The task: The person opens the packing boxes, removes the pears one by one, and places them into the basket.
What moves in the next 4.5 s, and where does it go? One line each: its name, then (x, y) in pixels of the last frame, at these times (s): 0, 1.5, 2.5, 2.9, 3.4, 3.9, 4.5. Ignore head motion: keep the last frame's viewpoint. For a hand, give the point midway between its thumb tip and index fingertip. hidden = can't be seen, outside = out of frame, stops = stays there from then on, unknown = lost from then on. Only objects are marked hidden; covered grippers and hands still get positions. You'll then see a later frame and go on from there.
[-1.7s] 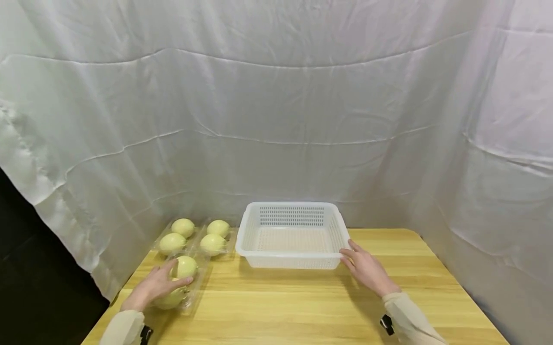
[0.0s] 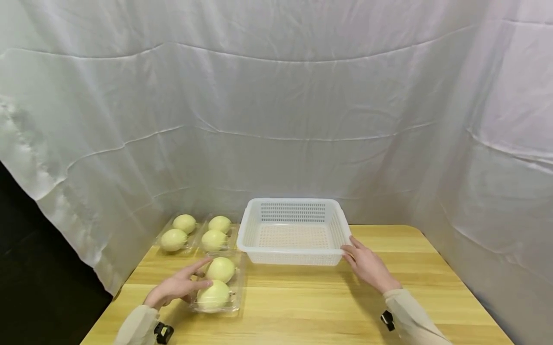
clear plastic clamshell box: (219, 285) (282, 292) (289, 292) stops
yellow pear: (213, 296) (279, 304) (285, 305) stops
yellow pear: (221, 270) (279, 276) (285, 276) stops
left hand: (212, 269) (275, 280) (273, 292) (273, 298) (272, 310) (273, 316) (274, 315)
right hand: (344, 251) (339, 252) (289, 302) (278, 304) (277, 308) (276, 307) (275, 302)

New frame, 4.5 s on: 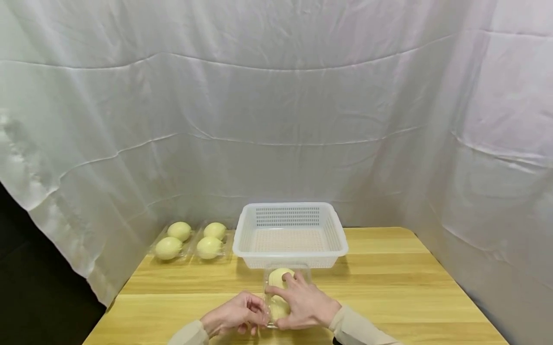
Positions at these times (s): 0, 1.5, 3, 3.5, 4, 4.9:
clear plastic clamshell box: (284, 296) (283, 295) (283, 294) (284, 293) (289, 293) (306, 298)
left hand: (270, 319) (271, 270) (265, 278) stops
right hand: (271, 306) (275, 307) (277, 303) (287, 300) (298, 284) (351, 284)

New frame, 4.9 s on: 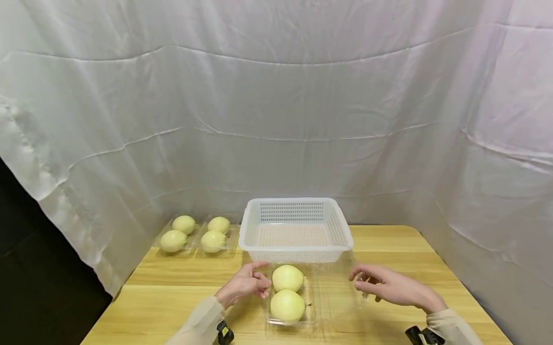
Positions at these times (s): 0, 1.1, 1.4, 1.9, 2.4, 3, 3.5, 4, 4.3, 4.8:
yellow pear: (288, 306) (288, 306) (288, 306) (293, 301) (293, 301) (295, 301) (297, 301) (297, 299) (299, 293) (296, 281)
left hand: (270, 273) (271, 269) (274, 269) (299, 295) (300, 299) (302, 300) (307, 298) (306, 297) (307, 291) (303, 283)
right hand: (355, 282) (360, 285) (354, 266) (331, 247) (326, 248) stops

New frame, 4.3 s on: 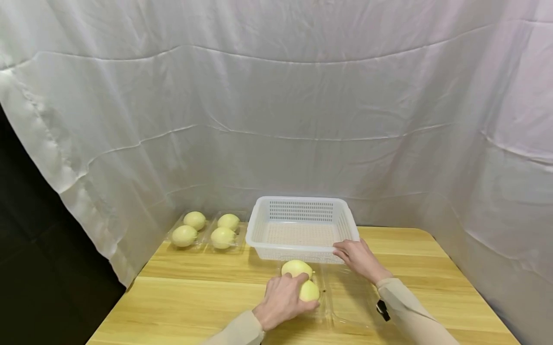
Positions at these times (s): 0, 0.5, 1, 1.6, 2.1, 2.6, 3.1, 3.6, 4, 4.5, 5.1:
yellow pear: (306, 293) (303, 281) (297, 271) (280, 242) (270, 225) (273, 224) (274, 229) (276, 234) (272, 239) stops
left hand: (315, 292) (310, 283) (307, 271) (288, 241) (279, 217) (284, 224) (284, 232) (285, 237) (283, 238) (281, 236) (268, 234)

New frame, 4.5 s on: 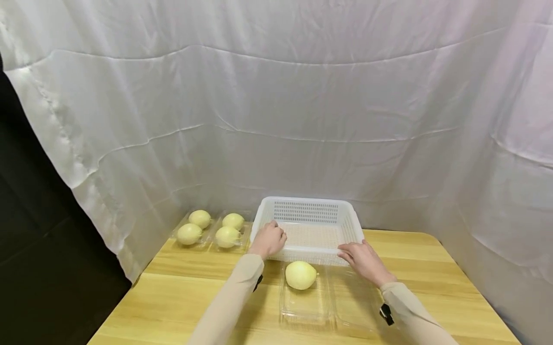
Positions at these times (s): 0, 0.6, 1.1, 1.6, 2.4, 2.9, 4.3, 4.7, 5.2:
yellow pear: (301, 275) (301, 275) (301, 275) (301, 275) (299, 275) (298, 277) (309, 266) (311, 257) (306, 246)
left hand: (286, 236) (273, 234) (260, 231) (257, 229) stops
right hand: (340, 251) (339, 251) (338, 252) (324, 262) (301, 274) (296, 279) (310, 267) (308, 257) (304, 246)

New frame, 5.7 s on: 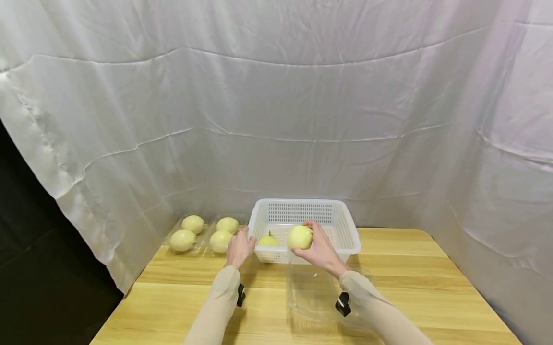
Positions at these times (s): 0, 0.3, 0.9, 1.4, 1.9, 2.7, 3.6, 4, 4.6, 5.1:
yellow pear: (300, 238) (298, 231) (294, 232) (292, 236) (292, 239) (289, 242) stops
right hand: (299, 236) (298, 230) (293, 229) (291, 235) (288, 239) (288, 239) (293, 233) (300, 242) (317, 254) (331, 279)

